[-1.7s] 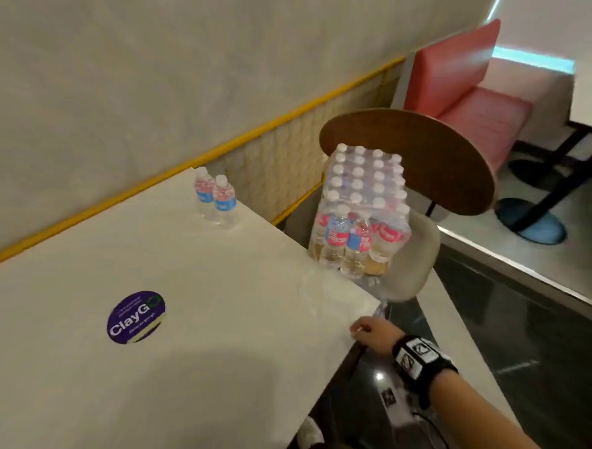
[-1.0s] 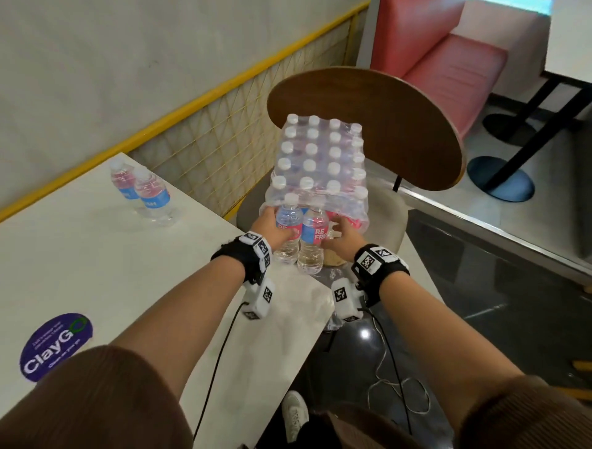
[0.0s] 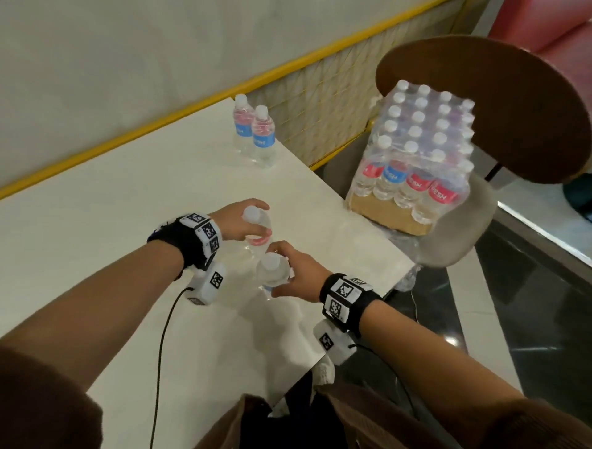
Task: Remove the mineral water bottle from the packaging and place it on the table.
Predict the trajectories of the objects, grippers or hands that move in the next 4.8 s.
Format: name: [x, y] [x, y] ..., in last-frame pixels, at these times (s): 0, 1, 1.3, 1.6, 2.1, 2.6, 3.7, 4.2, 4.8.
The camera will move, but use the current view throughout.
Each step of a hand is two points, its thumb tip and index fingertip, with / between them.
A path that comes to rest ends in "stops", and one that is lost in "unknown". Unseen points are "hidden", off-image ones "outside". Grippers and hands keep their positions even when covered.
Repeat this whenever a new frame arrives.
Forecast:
small clear water bottle: [257, 230] [171, 262] [153, 265] [157, 261] [157, 261] [157, 261] [157, 261] [157, 261] hidden
small clear water bottle: [272, 273] [227, 291] [169, 320] stops
small clear water bottle: [393, 173] [393, 173] [393, 173] [393, 173] [393, 173] [398, 170] [272, 241] [250, 259] [216, 266]
small clear water bottle: [416, 182] [416, 182] [416, 182] [416, 182] [416, 182] hidden [408, 186] [378, 208] [220, 324]
left hand: [272, 236]/[269, 211] [191, 266]/[174, 242] [172, 275]/[158, 252] [163, 246]/[153, 215] [365, 201]/[372, 179] [376, 178]/[382, 152] [289, 255]/[279, 230] [267, 265]/[264, 241] [213, 268]/[233, 249]
right hand: [272, 294]/[269, 254] [216, 296]/[209, 283] [146, 327]/[141, 309] [203, 293]/[206, 270] [364, 238]/[364, 233] [390, 182]/[397, 167] [403, 168]/[426, 168] [373, 210]/[374, 192] [214, 333]/[194, 313]

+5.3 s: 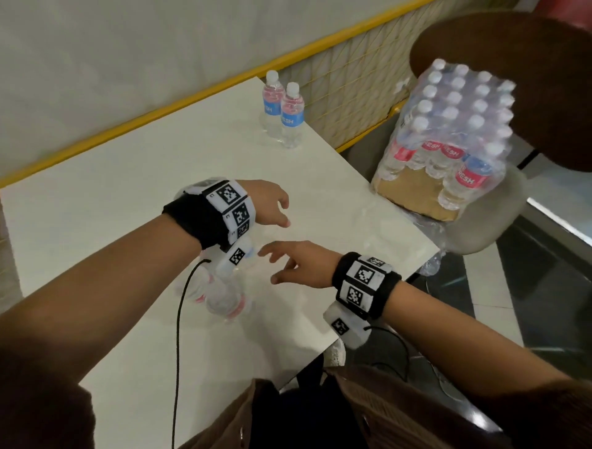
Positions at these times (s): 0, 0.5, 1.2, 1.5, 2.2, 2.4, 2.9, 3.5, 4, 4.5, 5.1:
small clear water bottle: hidden hidden [467, 155] [438, 171] [363, 186] [338, 200] [276, 230] [256, 248] [250, 250] stops
small clear water bottle: hidden hidden hidden hidden [407, 152] [417, 159] [311, 281] [251, 294] [234, 291] stops
left hand: [291, 220]/[285, 203] [412, 173]/[423, 153] [417, 176]/[421, 144] [430, 198]/[424, 152] [380, 193]/[368, 172] [355, 205]/[346, 189] [281, 230]/[290, 217] [282, 246]/[288, 227] [175, 211]/[172, 203] [184, 242]/[189, 235] [183, 236]/[174, 226]
right hand: [269, 279]/[260, 253] [392, 232]/[389, 222] [461, 156]/[462, 159] [435, 156]/[438, 153] [412, 146]/[417, 146] [415, 153]/[422, 148] [313, 291]/[300, 279] [254, 302]/[248, 272] [275, 256]/[283, 243] [243, 263]/[260, 246] [277, 271]/[280, 251]

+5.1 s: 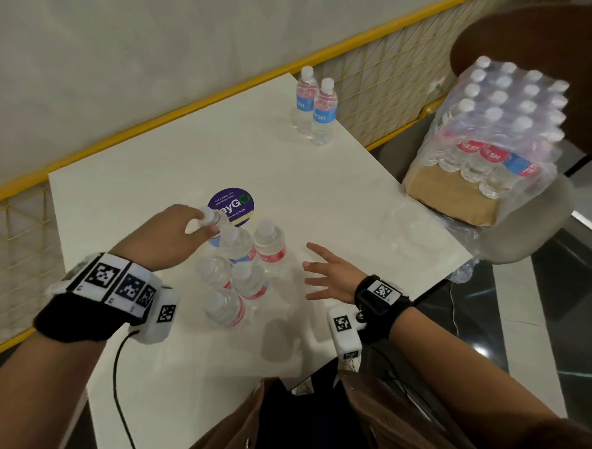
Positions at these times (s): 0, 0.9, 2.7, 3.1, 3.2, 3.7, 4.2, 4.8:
small clear water bottle: hidden hidden hidden hidden hidden [459, 152] [431, 175] [383, 202]
left hand: [217, 224]/[208, 215] [456, 170]/[456, 141] [295, 232]/[293, 225] [427, 183]/[424, 170] [439, 176]/[440, 156] [438, 176]/[442, 141] [439, 194]/[430, 170] [383, 224]/[388, 200]
right hand: [304, 266]/[306, 246] [454, 195]/[458, 184] unknown

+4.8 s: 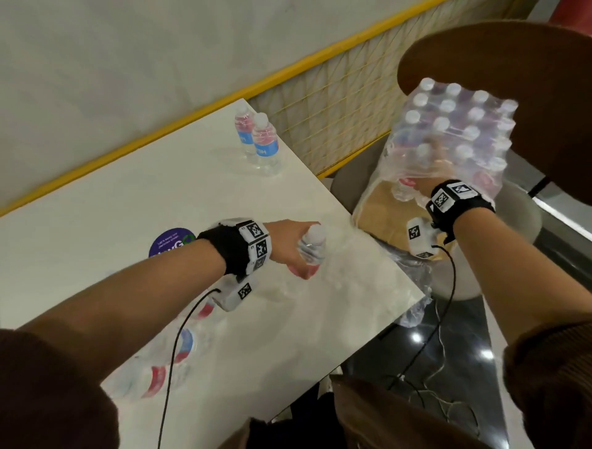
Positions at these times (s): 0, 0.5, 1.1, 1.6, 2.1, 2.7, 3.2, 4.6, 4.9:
small clear water bottle: [310, 252] [239, 284] [228, 296] [233, 300] [233, 300] [233, 300] hidden hidden hidden
small clear water bottle: [412, 176] [367, 252] [194, 354] [208, 353] stops
small clear water bottle: hidden [438, 187] [438, 187] [438, 187] [444, 185] [376, 247] [268, 318] [235, 325] [235, 325]
small clear water bottle: hidden hidden hidden hidden hidden hidden hidden [344, 250] [304, 262]
left hand: [312, 275]/[319, 246] [218, 294]/[253, 277] [225, 302]/[250, 281] [334, 238]/[333, 220] [392, 220]/[395, 185] [376, 274]/[384, 234] [266, 337]/[291, 313] [361, 271]/[364, 225] [322, 279]/[323, 255]
right hand: [405, 178]/[419, 173] [372, 258]/[365, 235] [203, 374]/[175, 353] [341, 273]/[342, 256] [440, 191]/[441, 179] [371, 236]/[375, 229] [388, 237]/[402, 226] [346, 234]/[359, 227] [390, 227]/[401, 210]

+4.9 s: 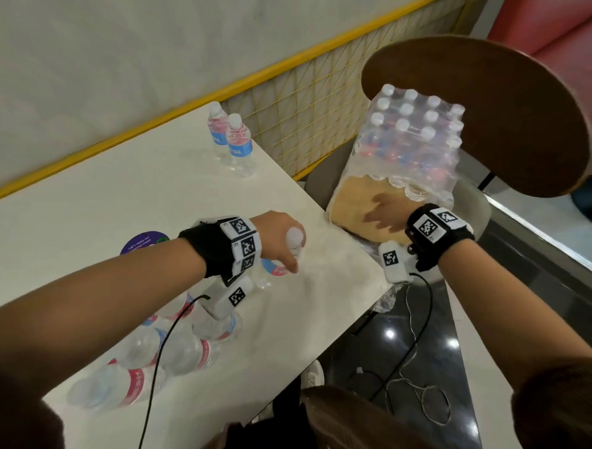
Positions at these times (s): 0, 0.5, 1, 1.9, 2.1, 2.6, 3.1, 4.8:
small clear water bottle: [282, 255] [269, 269] [260, 258] hidden hidden hidden hidden hidden
small clear water bottle: hidden hidden [431, 158] [426, 158] [414, 160] [362, 209] [263, 291] hidden
left hand: [301, 269]/[300, 247] [268, 274]/[283, 260] [262, 251]/[272, 236] [368, 209]/[374, 192] [367, 205]/[368, 179] [365, 235]/[366, 180] [274, 300]/[295, 280] [350, 176]/[363, 168]
right hand: [360, 219]/[370, 204] [424, 216]/[426, 199] [420, 212]/[413, 191] [414, 177]/[422, 172] [411, 172]/[424, 159] [365, 191]/[376, 187] [371, 198]/[371, 203] [389, 207]/[389, 208]

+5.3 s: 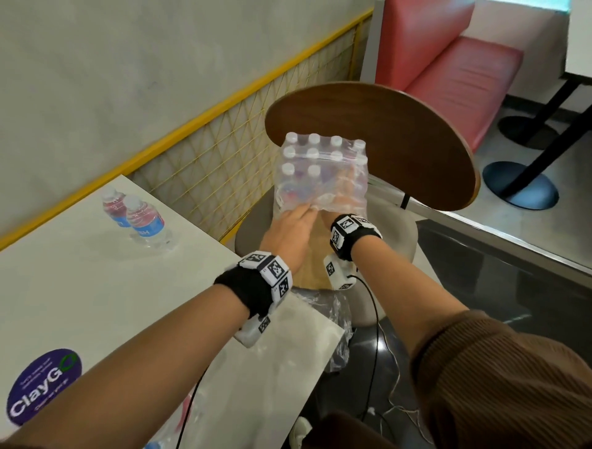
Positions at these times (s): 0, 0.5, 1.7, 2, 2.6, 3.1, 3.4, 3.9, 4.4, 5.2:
small clear water bottle: hidden hidden hidden hidden [173, 362] [173, 362] [162, 364] [147, 379] hidden hidden
small clear water bottle: [344, 193] [335, 211] [288, 260] [268, 269] [210, 321] [189, 340] [185, 348] [185, 348] hidden hidden
small clear water bottle: [313, 188] [313, 188] [305, 211] [300, 263] [195, 444] outside outside outside outside hidden
left hand: [294, 229]/[315, 200] [311, 264]/[308, 230] [297, 280]/[275, 252] [276, 292]/[256, 279] [217, 330]/[219, 303] [193, 342]/[194, 298] [157, 370]/[169, 334] [176, 351]/[164, 331] [269, 286]/[260, 271] [278, 249]/[283, 221]
right hand: [328, 235]/[326, 207] [322, 217]/[324, 200] [297, 224]/[309, 210] [295, 260]/[295, 249] outside/[178, 437] [216, 375]/[223, 333] [199, 399]/[218, 334] [213, 375]/[220, 340] [312, 221]/[310, 202] [295, 222]/[305, 200]

